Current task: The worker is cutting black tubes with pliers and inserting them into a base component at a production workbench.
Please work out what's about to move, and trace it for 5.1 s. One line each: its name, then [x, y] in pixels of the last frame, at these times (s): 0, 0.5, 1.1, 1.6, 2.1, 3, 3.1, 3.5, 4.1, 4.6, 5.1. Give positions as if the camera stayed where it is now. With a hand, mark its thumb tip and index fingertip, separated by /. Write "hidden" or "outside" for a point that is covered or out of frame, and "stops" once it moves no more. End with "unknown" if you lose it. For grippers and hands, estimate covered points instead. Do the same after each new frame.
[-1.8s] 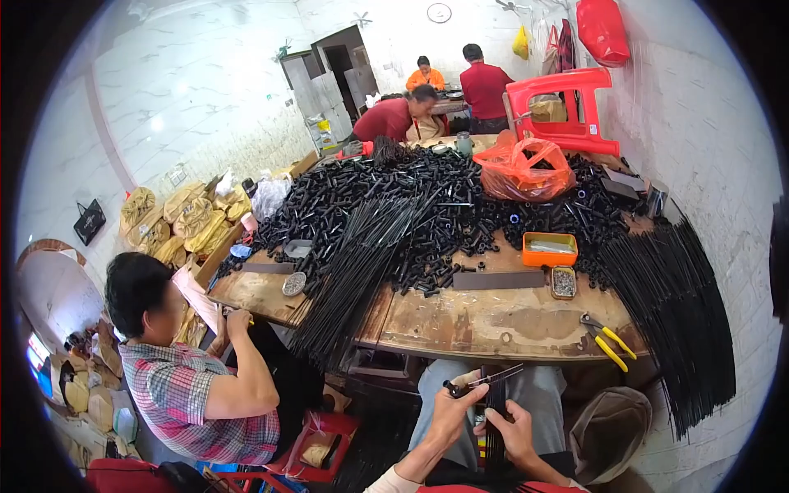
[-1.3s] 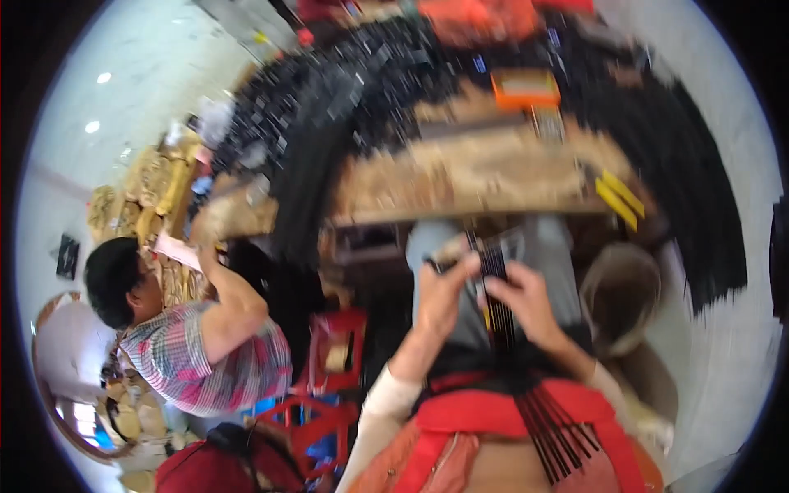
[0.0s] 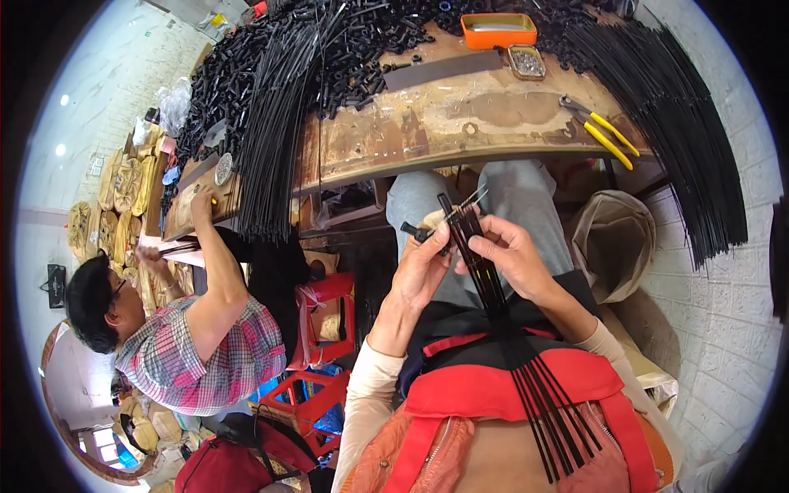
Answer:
bundle of black umbrella ribs with wire: [493, 299] [492, 294] [488, 271] [485, 270] [489, 285] [492, 290] [492, 290] [490, 289] [488, 287] [489, 294] [484, 292]
black plastic runner tube: [417, 232] [421, 225] [415, 188] [409, 155] [436, 174] [434, 169] [438, 172] [433, 172] [432, 167] [433, 174] [421, 181]
left hand: [442, 221]/[459, 206] [452, 218]/[463, 197] [392, 184]/[407, 151] [419, 133]/[457, 135] [396, 172]/[403, 149] [437, 180]/[431, 157] [439, 184]/[440, 161] [437, 186]/[441, 170] [435, 179]/[433, 162] [436, 188]/[441, 168] [428, 198]/[416, 176]
right hand: [473, 242]/[465, 241] [473, 234]/[457, 224] [478, 225]/[463, 217] [470, 223]/[459, 218] [473, 226]/[461, 221] [474, 228]/[458, 214] [475, 229]/[457, 214] [472, 231]/[456, 218] [469, 227]/[453, 214] [471, 226]/[454, 213] [462, 227]/[445, 217]

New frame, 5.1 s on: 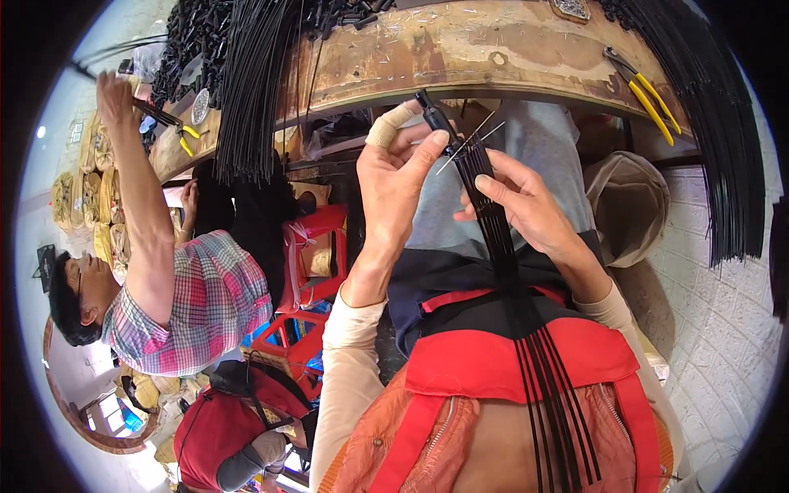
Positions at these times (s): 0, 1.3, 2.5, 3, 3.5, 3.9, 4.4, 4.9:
bundle of black umbrella ribs with wire: [502, 259] [502, 253] [482, 223] [473, 197] [458, 183] [460, 176] [446, 198] [449, 190]
black plastic runner tube: [435, 118] [433, 117] [424, 120] [413, 91] [393, 85] [412, 75] [419, 87] [420, 85]
left hand: [443, 140]/[428, 112] [454, 161]/[431, 137] [438, 171]/[424, 136] [428, 138]/[431, 104] [411, 122]/[417, 97] [412, 104]/[430, 94] [458, 149]/[448, 127] [465, 137]/[454, 125]
right hand: [482, 178]/[460, 163] [479, 175]/[457, 157] [474, 187]/[461, 159] [463, 161]/[449, 151] [454, 149]/[443, 146] [465, 150]/[456, 141] [461, 163]/[467, 153] [463, 158]/[470, 150]

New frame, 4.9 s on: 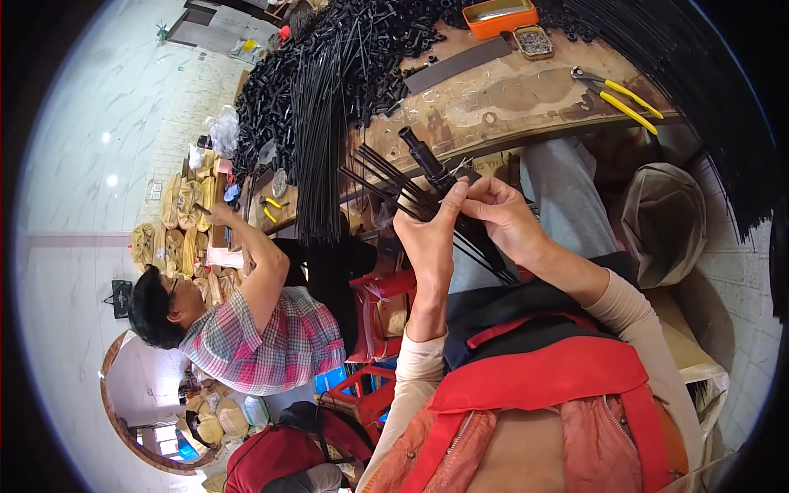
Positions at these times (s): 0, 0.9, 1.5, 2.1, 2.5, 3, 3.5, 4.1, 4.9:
bundle of black umbrella ribs with wire: [459, 229] [456, 229] [460, 224] [458, 217] [479, 212] [483, 213] [468, 209] [476, 224] [478, 209]
black plastic runner tube: [423, 157] [423, 159] [429, 152] [430, 158] [439, 160] [478, 182] [455, 165] [484, 189] [479, 172]
yellow-handled cutting pliers: [614, 95] [614, 95] [614, 95] [614, 95] [614, 95] [609, 75] [543, 195] [563, 233] [563, 212]
left hand: [459, 187]/[452, 180] [467, 189]/[460, 179] [464, 182]/[467, 173] [465, 187]/[473, 178] [475, 185]/[486, 175] [506, 212]/[508, 188] [487, 193]/[492, 168] [510, 224]/[516, 188] [508, 210]/[521, 178]
right hand: [467, 204]/[471, 197] [473, 204]/[473, 196] [473, 195]/[470, 194] [475, 195]/[455, 196] [509, 204]/[498, 195] [613, 87]/[611, 81] [578, 207]/[529, 172] [567, 279]/[546, 243] [566, 215]/[580, 210]

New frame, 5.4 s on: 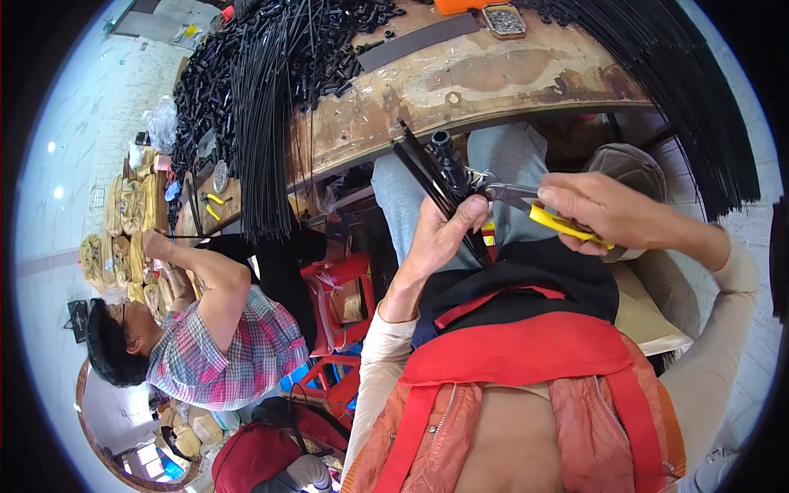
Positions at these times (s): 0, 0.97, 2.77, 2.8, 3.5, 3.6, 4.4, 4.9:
bundle of black umbrella ribs with wire: [448, 201] [440, 202] [437, 206] [437, 207] [435, 215] [436, 214] [452, 147] [444, 175]
black plastic runner tube: [449, 160] [437, 162] [445, 171] [448, 175] [437, 182] [437, 181] [449, 105] [438, 135]
yellow-handled cutting pliers: [539, 207] [521, 175] [535, 214] [540, 222] [521, 220] [523, 219] [502, 30] [495, 12]
left hand: [480, 198]/[484, 204] [472, 197]/[471, 202] [476, 209]/[486, 174] [476, 218]/[488, 180] [472, 215]/[474, 200] [473, 216]/[475, 203] [460, 121]/[474, 123] [453, 155]/[466, 147]
right hand: [546, 198]/[560, 227] [551, 177]/[507, 139] [559, 239]/[541, 215] [558, 256]/[538, 237] [523, 226]/[525, 248] [523, 228]/[534, 257] [526, 31]/[520, 26] [506, 24]/[505, 17]

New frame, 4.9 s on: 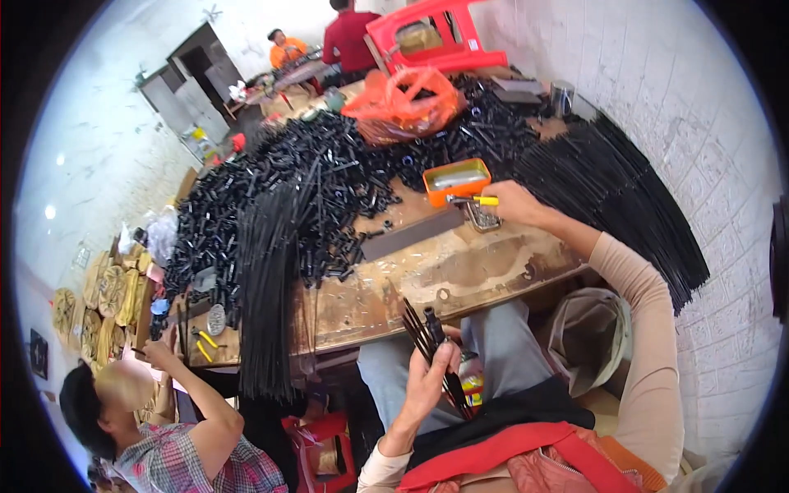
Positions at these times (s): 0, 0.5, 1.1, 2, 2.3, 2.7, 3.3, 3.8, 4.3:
bundle of black umbrella ribs with wire: [439, 360] [434, 389] [433, 382] [442, 387] [441, 383] [441, 386] [437, 387] [446, 386] [445, 392]
black plastic runner tube: [434, 327] [422, 351] [421, 345] [441, 350] [437, 347] [435, 349] [431, 349] [446, 345] [442, 349]
yellow-handled cutting pliers: [477, 200] [483, 171] [502, 246] [503, 350] [500, 356] [498, 355] [489, 355] [507, 373] [508, 377]
left hand: [448, 344]/[456, 334] [440, 368]/[448, 353] [437, 363]/[448, 347] [438, 375]/[463, 343] [433, 374]/[453, 344] [435, 375]/[451, 344] [433, 372]/[453, 339] [447, 372]/[470, 354] [441, 374]/[466, 361]
right hand: [485, 209]/[484, 201] [477, 187]/[483, 191] [486, 253]/[479, 256] [473, 368]/[471, 361] [472, 364]/[470, 360] [467, 363]/[463, 351] [463, 362]/[462, 354] [512, 381]/[518, 373] [508, 383]/[520, 385]

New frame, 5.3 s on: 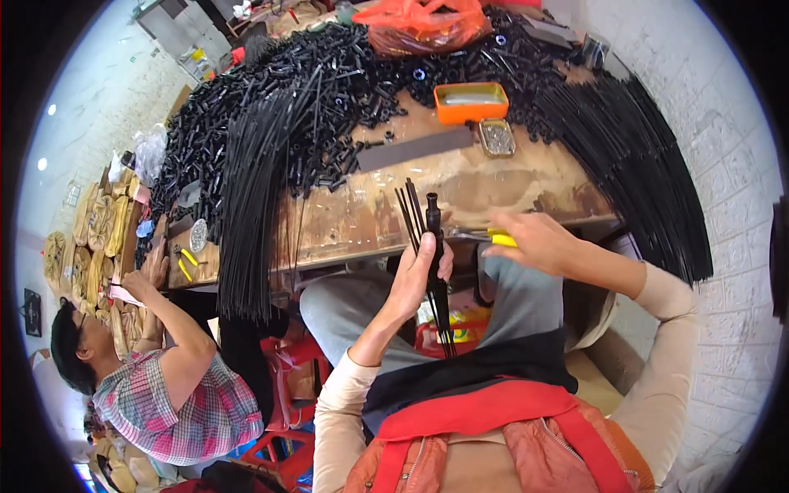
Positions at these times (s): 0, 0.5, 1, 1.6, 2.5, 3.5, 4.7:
bundle of black umbrella ribs with wire: [434, 281] [369, 296] [488, 319] [442, 337] [459, 331] [425, 290] [477, 339]
black plastic runner tube: [433, 214] [233, 280] hidden hidden hidden hidden hidden
yellow-handled cutting pliers: [493, 237] [514, 200] stops
small black plastic cap: hidden hidden hidden hidden hidden [409, 188] [504, 289]
left hand: [427, 234]/[447, 221] [228, 292]/[263, 258] [438, 315]/[465, 325] [444, 323]/[433, 315] [470, 323]/[469, 309] [435, 276]/[431, 252] [497, 309]/[498, 285]
right hand: [490, 255]/[494, 226] [493, 352]/[474, 333] [530, 336]/[543, 300] [444, 326]/[448, 306] [486, 320]/[492, 303] [413, 185]/[408, 177] [511, 285]/[507, 277]

